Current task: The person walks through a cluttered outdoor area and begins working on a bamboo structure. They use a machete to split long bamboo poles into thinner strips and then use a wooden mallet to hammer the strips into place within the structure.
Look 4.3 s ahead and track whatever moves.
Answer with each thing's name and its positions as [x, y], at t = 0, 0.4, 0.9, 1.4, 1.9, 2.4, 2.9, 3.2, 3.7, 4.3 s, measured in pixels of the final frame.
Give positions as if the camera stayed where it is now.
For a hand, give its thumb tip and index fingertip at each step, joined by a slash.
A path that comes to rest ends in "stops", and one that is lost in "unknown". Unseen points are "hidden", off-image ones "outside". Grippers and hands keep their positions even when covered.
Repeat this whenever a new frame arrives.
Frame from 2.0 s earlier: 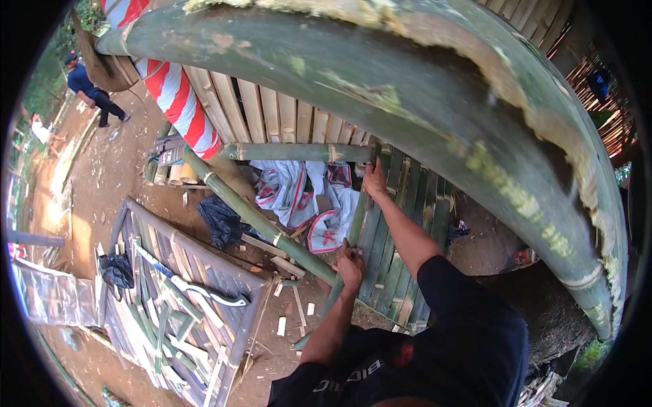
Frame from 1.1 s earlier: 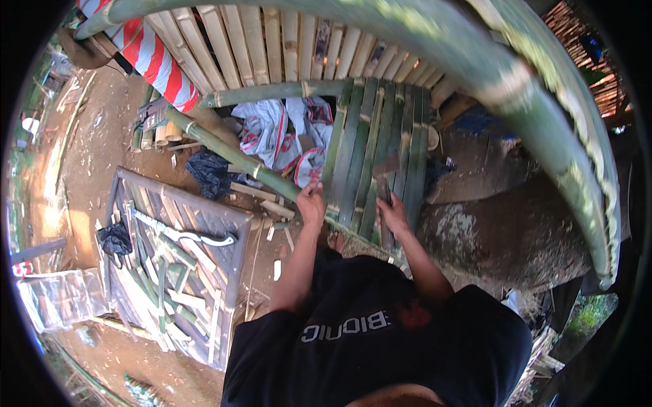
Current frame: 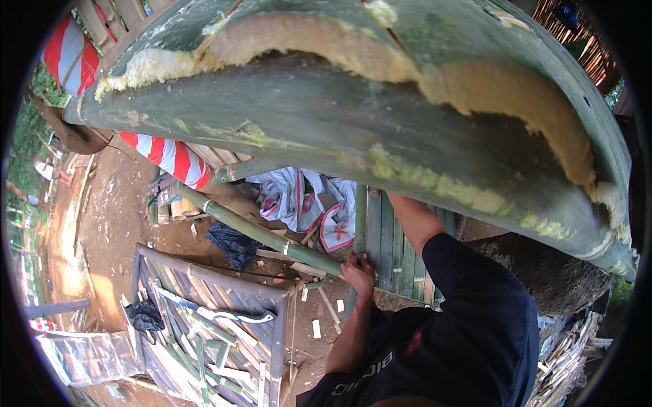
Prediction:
hatchet with wooden handle: [401, 194] [410, 207] [421, 224] [437, 242] [412, 234] [412, 211] [412, 212] [410, 209] [391, 145] [382, 137]
long green bamboo slat: [361, 232] [362, 232] [362, 254] [362, 254] [362, 254] [356, 230] [349, 221] [352, 220] [357, 225] [361, 225]
left hand: [365, 257]/[363, 257] [367, 258]/[364, 258] [339, 250]/[343, 248] [312, 274]/[309, 270] [322, 249]/[324, 244] [361, 142]/[353, 134] [360, 132]/[359, 130] stops
right hand: [376, 147]/[380, 145] [379, 155]/[382, 153] [415, 223]/[417, 211] [431, 237]/[432, 226] [409, 237]/[414, 224] [409, 221]/[418, 209] [410, 221]/[417, 214] [408, 220]/[415, 211] [389, 157]/[396, 149] [382, 148]/[388, 140]

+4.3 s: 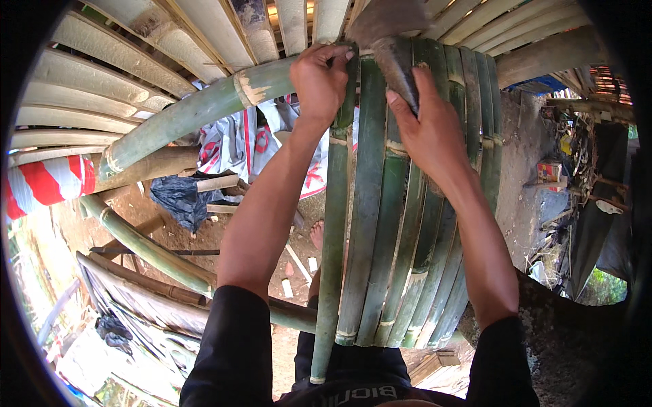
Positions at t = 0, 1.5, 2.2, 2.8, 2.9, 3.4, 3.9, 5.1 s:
hatchet with wooden handle: [397, 66] [396, 66] [398, 65] [415, 63] [392, 72] [398, 64] [400, 62] hidden
long green bamboo slat: [336, 203] [335, 213] [340, 215] [342, 215] [342, 214] [343, 214] [345, 216] [341, 287]
left hand: [343, 55]/[345, 50] [350, 118]/[344, 131] [352, 117]/[346, 130] [351, 116]/[346, 132] [353, 116]/[348, 129] [353, 116]/[347, 127] [354, 114]/[348, 128] [326, 251]/[306, 230]
right hand: [394, 93]/[409, 75] [389, 85]/[407, 74] [391, 87]/[410, 76] [402, 85]/[420, 74] [397, 85]/[417, 73] [393, 86]/[413, 77] [391, 86]/[413, 76] [445, 205]/[454, 178]

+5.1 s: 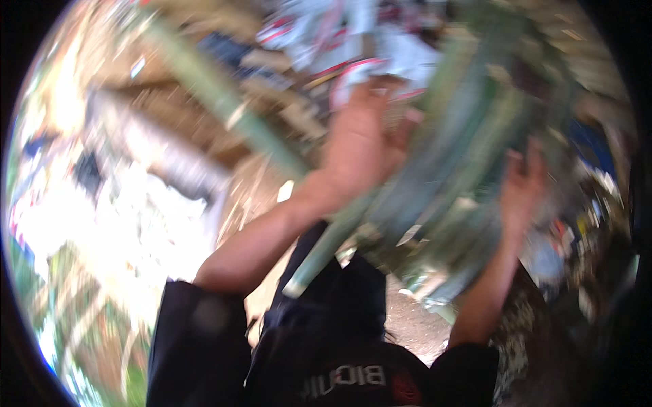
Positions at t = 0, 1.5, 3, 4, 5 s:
long grey-brown bamboo strip: hidden [104, 264] [102, 287] stops
left hand: [413, 114]/[403, 82] [171, 254]/[165, 253] [176, 256]/[170, 254] [179, 254]/[172, 251] [141, 278]/[136, 275]
right hand: [519, 152]/[534, 137] [265, 327]/[267, 319] [236, 329]/[239, 318] [242, 314]/[248, 302] [237, 306]/[241, 292]

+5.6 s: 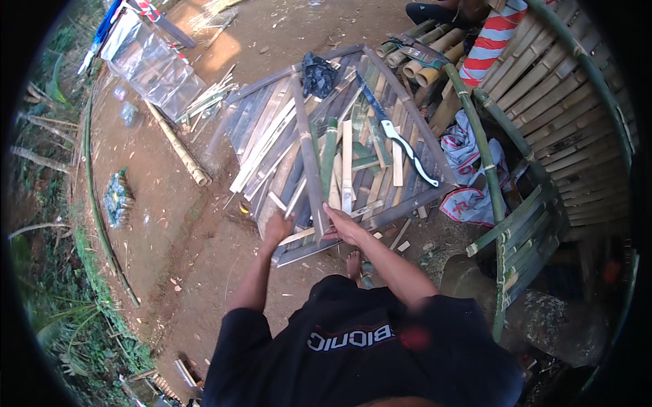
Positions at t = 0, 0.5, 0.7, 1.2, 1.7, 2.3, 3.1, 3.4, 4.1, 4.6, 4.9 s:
long green bamboo slat: [329, 158] [340, 168] [328, 179] [361, 170] [469, 223] [523, 213] [514, 206] [513, 203] [511, 204] [514, 205] [509, 209]
left hand: [293, 214]/[284, 215] [330, 239]/[332, 246] [320, 233]/[325, 246] [301, 260]/[302, 285] [401, 248]/[393, 256] [470, 242]/[463, 248] [467, 233]/[461, 235] [463, 232]/[455, 236] [459, 242]/[450, 231] [466, 239]/[457, 233] [457, 239]/[449, 230]
right hand: [325, 207]/[324, 214] [300, 216]/[306, 213] [353, 225]/[346, 225] [410, 244]/[405, 240] [434, 235]/[432, 231] [478, 235]/[474, 232] [473, 224]/[468, 222] [467, 222]/[461, 223] [475, 230]/[470, 240] [485, 232]/[479, 237] [494, 231]/[488, 235]

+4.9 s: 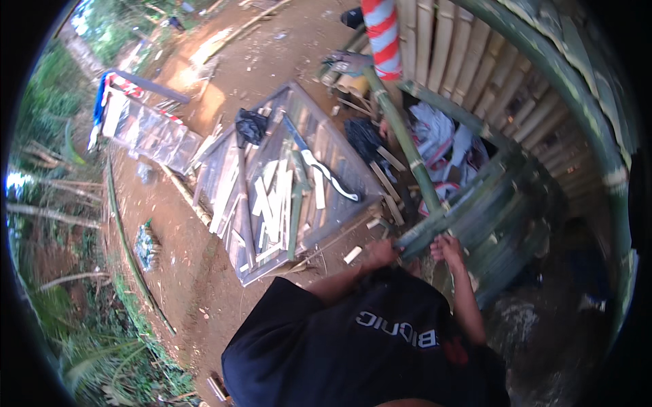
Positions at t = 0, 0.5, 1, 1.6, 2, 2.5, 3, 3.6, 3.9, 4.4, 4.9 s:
left hand: [400, 248]/[393, 240] [400, 247]/[394, 245] [404, 250]/[399, 247] [401, 249]/[398, 248] [401, 251]/[397, 245] [400, 253]/[396, 249] [402, 252]/[399, 247] [400, 252]/[395, 245] [401, 252]/[396, 245] [399, 251]/[396, 245] [356, 282]/[356, 284]
right hand: [439, 234]/[434, 238] [463, 205]/[460, 206] [461, 198]/[461, 205] [458, 198]/[459, 204] [458, 198]/[458, 206] [456, 199]/[459, 206] [456, 199]/[458, 204] [456, 198]/[459, 204] [456, 198]/[459, 205] [456, 198]/[458, 204] [461, 196]/[461, 203]

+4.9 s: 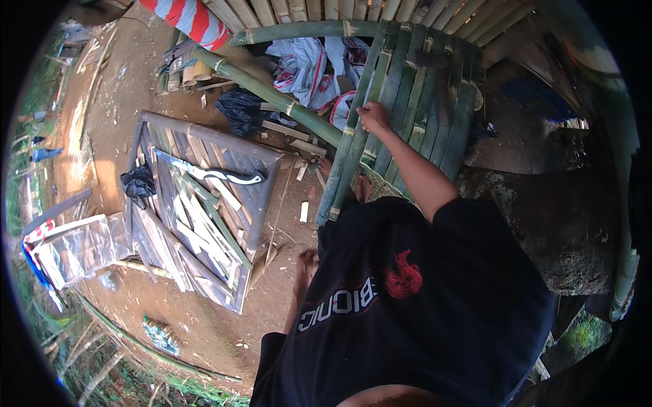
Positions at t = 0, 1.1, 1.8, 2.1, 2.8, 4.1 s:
hatchet with wooden handle: [441, 83] [441, 83] [441, 83] [441, 83] [441, 83] [425, 132]
long green bamboo slat: [354, 117] [342, 145] [342, 145] [342, 145] [342, 145] [342, 133]
left hand: [315, 250]/[317, 250] [305, 239]/[307, 237] [317, 312]/[316, 313] [278, 337]/[278, 329] outside [329, 147]/[330, 145]
right hand: [353, 110]/[359, 116] [356, 145]/[360, 150] [317, 223]/[323, 228] [332, 236]/[336, 234] [387, 188]/[385, 192] [415, 132]/[419, 138]

